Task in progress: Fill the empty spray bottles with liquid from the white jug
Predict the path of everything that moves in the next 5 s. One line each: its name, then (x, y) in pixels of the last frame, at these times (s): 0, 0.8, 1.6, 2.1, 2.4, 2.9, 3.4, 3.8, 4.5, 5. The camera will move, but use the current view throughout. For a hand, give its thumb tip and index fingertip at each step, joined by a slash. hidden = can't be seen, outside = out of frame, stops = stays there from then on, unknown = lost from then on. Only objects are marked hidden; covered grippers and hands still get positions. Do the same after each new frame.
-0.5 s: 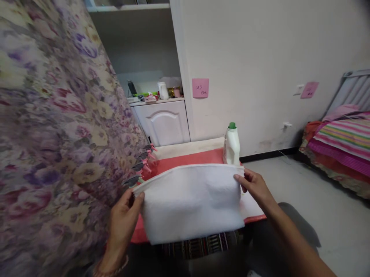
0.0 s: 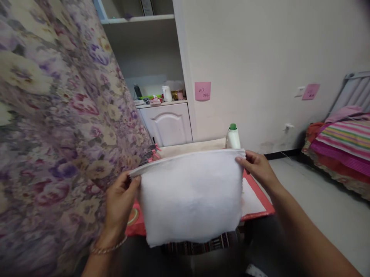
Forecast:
white cloth: (192, 196) (194, 188) (197, 189) stops
right hand: (237, 159)/(239, 163) (225, 158)/(228, 161) (215, 160)/(216, 160) (227, 173)/(227, 175) (238, 203)/(241, 207) (239, 210)/(239, 212) (239, 207)/(239, 209) (240, 210)/(241, 212) (237, 207)/(235, 209) (226, 219)/(217, 210)

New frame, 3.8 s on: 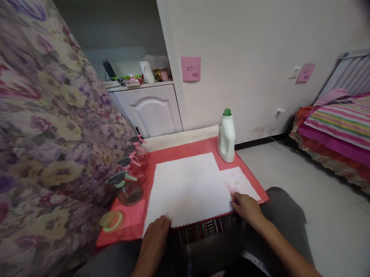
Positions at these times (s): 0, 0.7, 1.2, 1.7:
left hand: (163, 229)/(170, 227) (170, 225)/(174, 226) (189, 216)/(188, 200) (189, 213)/(186, 197)
right hand: (235, 202)/(235, 204) (232, 200)/(230, 202) (220, 214)/(211, 205) (202, 206)/(199, 194)

